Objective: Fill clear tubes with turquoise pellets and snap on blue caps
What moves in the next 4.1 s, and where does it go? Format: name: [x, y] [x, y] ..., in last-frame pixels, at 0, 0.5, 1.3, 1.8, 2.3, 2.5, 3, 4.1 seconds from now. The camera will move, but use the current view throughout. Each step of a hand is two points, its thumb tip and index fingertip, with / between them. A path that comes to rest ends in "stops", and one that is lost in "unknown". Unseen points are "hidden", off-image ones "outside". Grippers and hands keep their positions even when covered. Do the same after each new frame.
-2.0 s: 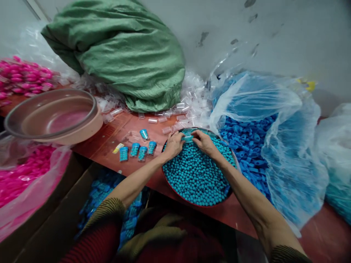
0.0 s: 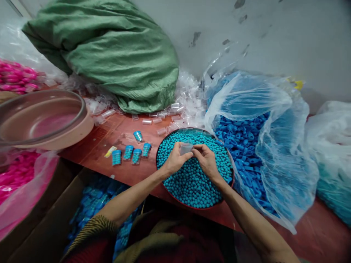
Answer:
clear plastic tube: [186, 149] [190, 159] [187, 154] [193, 157] [188, 155] [187, 154] [194, 157] [191, 156]
left hand: [192, 153]/[187, 146] [192, 167]/[191, 158] [188, 162]/[187, 149] [191, 165]/[194, 148] [188, 161]/[191, 146] [188, 163]/[190, 147] [196, 168]/[198, 149] [189, 163]/[191, 142]
right hand: [193, 149]/[192, 149] [196, 152]/[192, 148] [199, 137]/[195, 138] [201, 143]/[194, 142] [196, 133]/[194, 134] [198, 132]/[196, 132] [201, 150]/[197, 150] [216, 151]/[207, 143]

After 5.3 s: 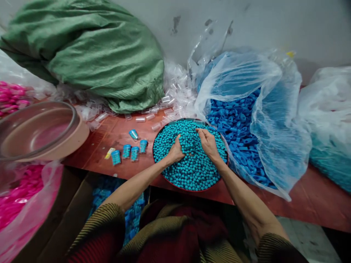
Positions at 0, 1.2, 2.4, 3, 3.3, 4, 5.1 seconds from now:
blue cap: hidden [231, 144] [207, 131] [189, 146] [185, 148] stops
right hand: [197, 132]/[191, 130] [229, 142]/[226, 139] [206, 136]/[207, 136] [191, 146]/[186, 144] [191, 148]/[186, 147] [190, 153]/[189, 156] [179, 167]/[184, 143]

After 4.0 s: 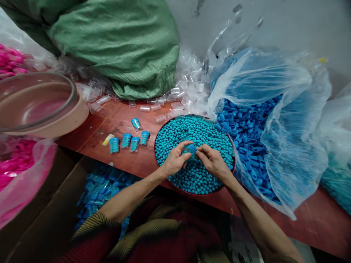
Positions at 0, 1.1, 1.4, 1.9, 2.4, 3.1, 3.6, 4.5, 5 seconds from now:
clear plastic tube: [188, 153] [189, 153] [188, 155] [187, 158] [165, 149] [140, 147] stops
blue cap: [191, 149] [192, 149] [192, 152] [190, 154] [169, 147] [140, 141] stops
blue cap: hidden hidden hidden hidden hidden [219, 128] [210, 141] [193, 141] [191, 143]
left hand: [192, 155]/[193, 144] [191, 158]/[191, 143] [191, 160]/[192, 145] [189, 159]/[190, 150] [166, 152]/[167, 144] [188, 148]/[186, 141] [190, 150]/[188, 145] [191, 146]/[192, 137] [191, 149]/[192, 137]
right hand: [196, 153]/[194, 156] [181, 166]/[190, 141] [196, 153]/[190, 149] [180, 167]/[188, 149] [176, 162]/[179, 148] [216, 134]/[218, 128] [213, 143]/[208, 143] [198, 146]/[195, 142] [196, 148]/[192, 146]

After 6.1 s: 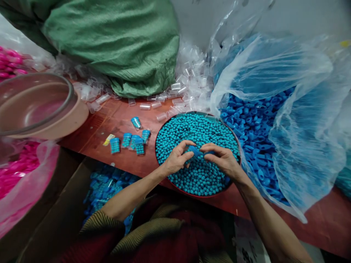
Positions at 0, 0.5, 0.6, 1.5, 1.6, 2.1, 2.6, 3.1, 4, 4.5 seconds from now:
clear plastic tube: [191, 153] [191, 152] [192, 153] [139, 139] [155, 140] [152, 143] stops
clear plastic tube: hidden hidden hidden hidden hidden [187, 142] [186, 139] [188, 140] [190, 143] [189, 151]
blue cap: [194, 151] [192, 148] [193, 149] [141, 136] [143, 136] [154, 137] stops
blue cap: hidden hidden hidden [239, 128] [238, 131] [213, 139] [214, 138] [192, 138] [195, 141] [192, 149]
left hand: [195, 153]/[195, 147] [194, 153]/[195, 141] [195, 153]/[195, 144] [146, 137]/[144, 130] [160, 139]/[160, 133] [190, 145]/[189, 141] [189, 141]/[187, 140] [191, 142]/[190, 139] [194, 147]/[193, 133] [192, 151]/[195, 144]
right hand: [202, 155]/[199, 150] [184, 165]/[192, 139] [183, 164]/[192, 140] [236, 131]/[234, 126] [238, 131]/[237, 126] [219, 143]/[218, 137] [215, 146]/[209, 145] [197, 142]/[192, 133] [200, 143]/[199, 144] [196, 153]/[194, 154]

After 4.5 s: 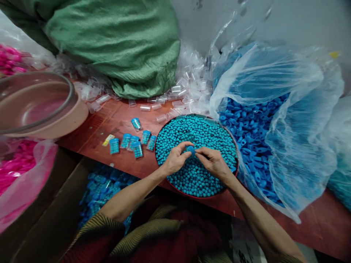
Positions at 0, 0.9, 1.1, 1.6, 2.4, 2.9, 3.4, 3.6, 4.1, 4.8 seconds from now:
clear plastic tube: [188, 153] [186, 149] [187, 149] [186, 153] [175, 149] [159, 142] [145, 141] stops
clear plastic tube: hidden hidden hidden hidden hidden hidden [184, 136] [187, 138] [189, 140] [190, 142]
blue cap: [191, 150] [190, 146] [189, 146] [188, 150] [177, 147] [162, 140] [147, 132] stops
blue cap: hidden hidden hidden hidden hidden hidden [223, 167] [224, 168] [232, 168] [208, 148]
left hand: [191, 153]/[194, 146] [189, 150]/[188, 140] [190, 153]/[190, 140] [192, 154]/[191, 145] [180, 150]/[180, 143] [166, 140]/[167, 135] [186, 139]/[185, 131] [188, 142]/[187, 135] [191, 143]/[190, 139] [192, 144]/[192, 141]
right hand: [196, 154]/[193, 155] [185, 162]/[189, 142] [183, 160]/[189, 140] [182, 165]/[189, 143] [177, 167]/[183, 146] [234, 169]/[229, 163] [227, 175]/[226, 176] [226, 172]/[224, 172] [231, 172]/[234, 169] [206, 151]/[209, 146]

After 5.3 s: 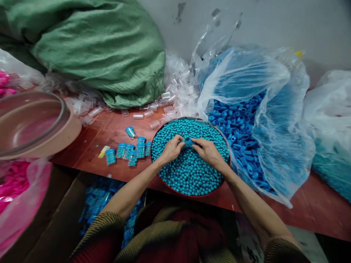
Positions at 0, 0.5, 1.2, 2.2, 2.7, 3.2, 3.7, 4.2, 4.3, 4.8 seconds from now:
clear plastic tube: [184, 142] [185, 145] [186, 148] [185, 152] [186, 154] [185, 153] [183, 153] [138, 147] [130, 146] [134, 142]
blue cap: [189, 142] [189, 144] [190, 146] [188, 149] [188, 151] [187, 149] [184, 151] [160, 144] [156, 143] [134, 137]
blue cap: hidden hidden hidden hidden hidden hidden hidden [235, 139] [233, 140] [209, 144]
left hand: [184, 143]/[184, 143] [188, 148]/[188, 138] [189, 150]/[191, 139] [189, 157]/[189, 142] [189, 155]/[189, 147] [190, 156]/[190, 143] [191, 154]/[187, 152] unknown
right hand: [194, 146]/[189, 141] [192, 145]/[189, 146] [194, 149]/[190, 149] [193, 151]/[189, 151] [195, 154]/[192, 149] [180, 167]/[186, 142] [177, 167]/[182, 146] [231, 137]/[232, 137] [230, 140]/[233, 137] [215, 141]/[209, 138]

